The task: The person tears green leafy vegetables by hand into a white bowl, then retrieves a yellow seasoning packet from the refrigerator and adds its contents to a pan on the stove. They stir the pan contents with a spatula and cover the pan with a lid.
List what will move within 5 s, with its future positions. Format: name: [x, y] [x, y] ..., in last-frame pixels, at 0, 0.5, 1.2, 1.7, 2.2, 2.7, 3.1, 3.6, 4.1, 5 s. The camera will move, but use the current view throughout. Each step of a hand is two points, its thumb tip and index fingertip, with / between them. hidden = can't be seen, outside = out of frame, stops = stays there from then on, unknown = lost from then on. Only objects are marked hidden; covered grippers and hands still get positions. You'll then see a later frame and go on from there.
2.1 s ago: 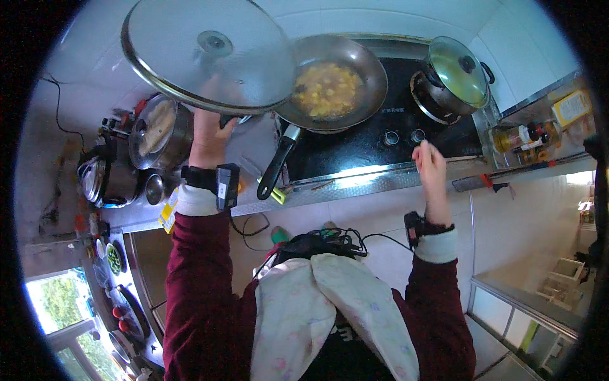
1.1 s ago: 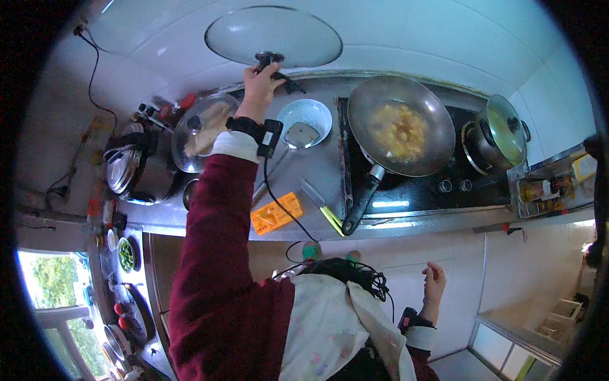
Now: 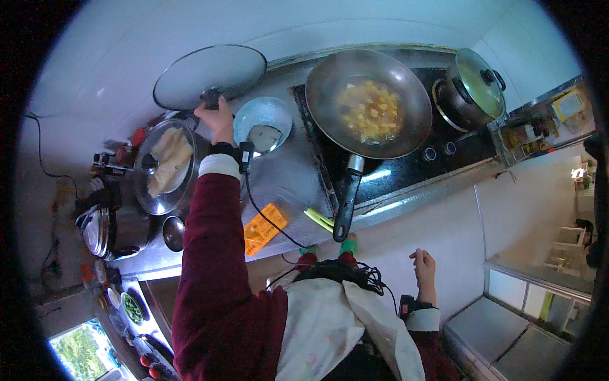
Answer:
clear salt jar: [142, 143] [142, 143] hidden hidden [150, 134] [138, 128] [105, 126] [223, 241] [280, 232] [272, 234]
red jar lid: [139, 137] [139, 137] [139, 137] [148, 130] [149, 130] [129, 122] [87, 123] [208, 240] [278, 226] [230, 245]
orange curry block packet: [264, 229] [264, 229] [264, 229] [264, 229] [264, 229] [264, 229] [253, 223] [249, 211] stops
green-handled knife: [310, 212] [310, 212] [310, 212] [310, 212] [310, 212] [310, 212] [310, 212] [302, 203] [305, 210] [284, 221]
left hand: [225, 96]/[205, 102] [230, 102]/[211, 108] [130, 160]/[120, 151] [153, 134]/[153, 127] [150, 140]/[150, 123] [136, 130]/[131, 118] [99, 132]/[91, 110] [213, 249]/[213, 222] [279, 236]/[275, 209] [227, 233]/[241, 225]
right hand: [418, 249]/[412, 257] [427, 219]/[425, 215] [383, 237]/[383, 227] [320, 266]/[323, 256] [308, 274]/[311, 267] [292, 255]/[292, 246] [276, 225]/[264, 205] [306, 225]/[303, 210] [313, 236]/[314, 227] [280, 243]/[277, 233]

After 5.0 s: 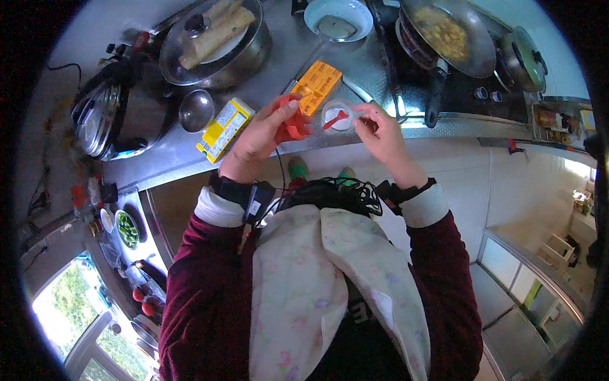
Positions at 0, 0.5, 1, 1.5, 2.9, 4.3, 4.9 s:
red jar lid: [290, 118] [276, 124] [276, 132] [271, 132] [273, 126] [279, 133] [343, 120]
small red plastic spoon: [335, 120] [347, 110] [344, 116] [363, 115] [471, 83] [359, 116] [366, 116]
left hand: [295, 100]/[305, 100] [275, 106]/[286, 104] [273, 113]/[284, 112] [264, 114]/[277, 113] [263, 109]/[278, 107] [278, 121]/[285, 112] [345, 141]/[353, 101]
right hand: [348, 127]/[346, 116] [365, 108]/[360, 105] [358, 110]/[353, 108] [396, 113]/[383, 112] [506, 114]/[494, 102] [381, 114]/[376, 111] [402, 133]/[398, 133]

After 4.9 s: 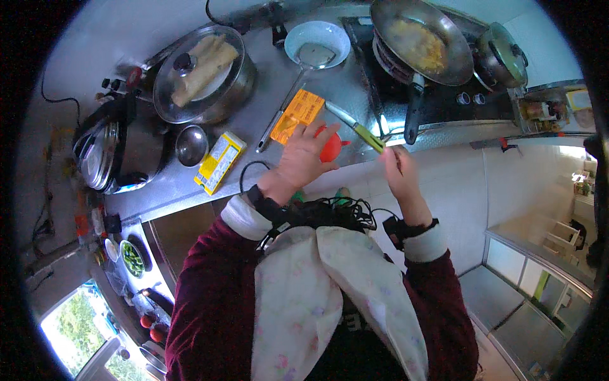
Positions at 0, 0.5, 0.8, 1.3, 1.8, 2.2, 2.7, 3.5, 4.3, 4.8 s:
clear salt jar: [330, 150] [330, 150] [330, 150] [330, 150] [334, 142] [335, 147] [328, 122] [159, 60] [157, 66] [155, 72]
red jar lid: [328, 146] [324, 131] [326, 140] [310, 136] [323, 139] [326, 143] [315, 120] [155, 51] [162, 70] [154, 64]
left hand: [332, 166]/[336, 127] [338, 153]/[332, 113] [337, 159]/[334, 117] [325, 151]/[310, 120] [341, 150]/[323, 121] [342, 154]/[334, 125] [328, 130]/[317, 98] [163, 55]/[150, 51] [166, 73]/[155, 66] [208, 75]/[207, 67]
right hand: [385, 152]/[382, 152] [475, 116]/[465, 123] [462, 103]/[454, 107] [470, 124]/[458, 131] [474, 132]/[463, 142] [472, 138]/[463, 146] [493, 109]/[488, 109] [404, 165]/[404, 155] [361, 167]/[362, 157] [373, 174]/[374, 166]

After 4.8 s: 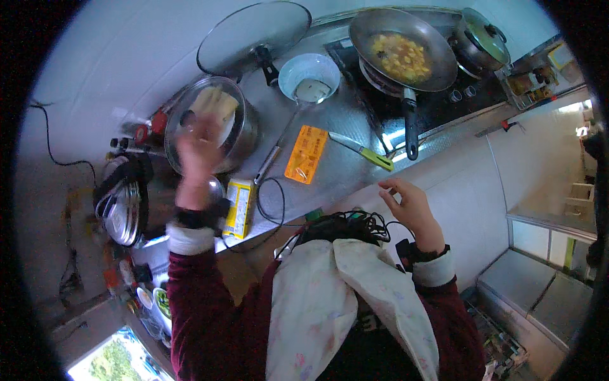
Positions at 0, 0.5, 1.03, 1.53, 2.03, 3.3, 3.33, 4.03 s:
metal spatula: [292, 122] [284, 111] [293, 139] [303, 141] [297, 136] outside outside outside
green-handled knife: [362, 150] [358, 149] [366, 142] [338, 127] [342, 117] outside outside outside
left hand: [214, 128]/[212, 120] [275, 151]/[266, 145] [285, 200]/[274, 190] [288, 207]/[280, 195] [281, 202]/[273, 190] outside outside outside
right hand: [385, 193]/[385, 185] [378, 163]/[377, 152] [376, 166]/[377, 158] [356, 156]/[358, 147] [353, 148]/[356, 141] outside outside outside

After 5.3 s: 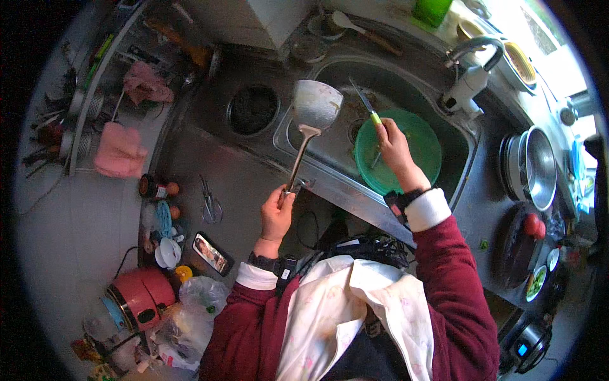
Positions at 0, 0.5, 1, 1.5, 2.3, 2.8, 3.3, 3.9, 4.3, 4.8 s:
metal spatula: [305, 140] [308, 145] [308, 142] [301, 146] [325, 133] [326, 119] [326, 124] [311, 137] [296, 141] [305, 131]
green-handled knife: [371, 112] [344, 127] [381, 118] [381, 123] [359, 131] [339, 156] [338, 159] [323, 173] [308, 177] [316, 169]
left hand: [291, 193]/[288, 187] [288, 197]/[281, 187] [282, 193]/[276, 184] [281, 188]/[274, 185] [348, 174]/[340, 166] [332, 187]/[328, 180] [331, 188]/[326, 181] [318, 194]/[314, 191] [307, 196]/[303, 190] [315, 189]/[311, 184]
right hand: [377, 123]/[379, 121] [365, 146]/[365, 134] [389, 138]/[388, 131] [393, 141]/[395, 130] [362, 144]/[356, 134] [347, 134]/[342, 135] [349, 133]/[343, 135] [353, 100]/[357, 100] [360, 145]/[354, 135] [394, 158]/[396, 153]

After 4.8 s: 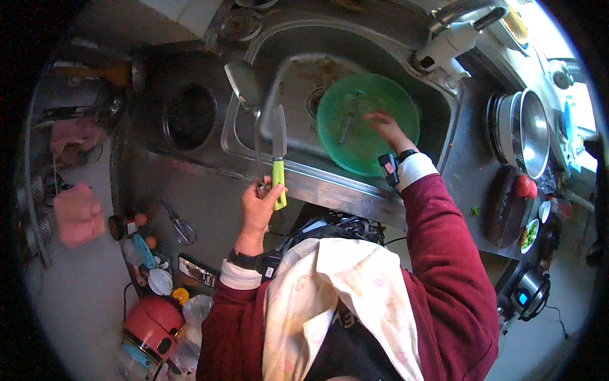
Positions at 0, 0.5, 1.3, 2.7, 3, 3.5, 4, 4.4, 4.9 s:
metal spatula: [256, 122] [257, 125] [267, 135] [474, 184] [527, 257] [459, 376] outside outside [447, 379]
green-handled knife: [279, 157] [290, 154] [289, 142] [480, 197] [480, 197] hidden hidden hidden hidden
left hand: [281, 187]/[277, 181] [272, 180]/[293, 175] [276, 176]/[302, 170] [448, 216]/[442, 226] [498, 285]/[495, 282] [466, 339]/[475, 335] [461, 352]/[465, 351] [452, 366]/[456, 362] [451, 365]/[453, 361]
right hand: [366, 124]/[367, 116] [368, 135]/[366, 115] [356, 129]/[367, 121] [459, 210]/[464, 199] [474, 282]/[497, 266] [441, 369]/[443, 369] outside outside outside

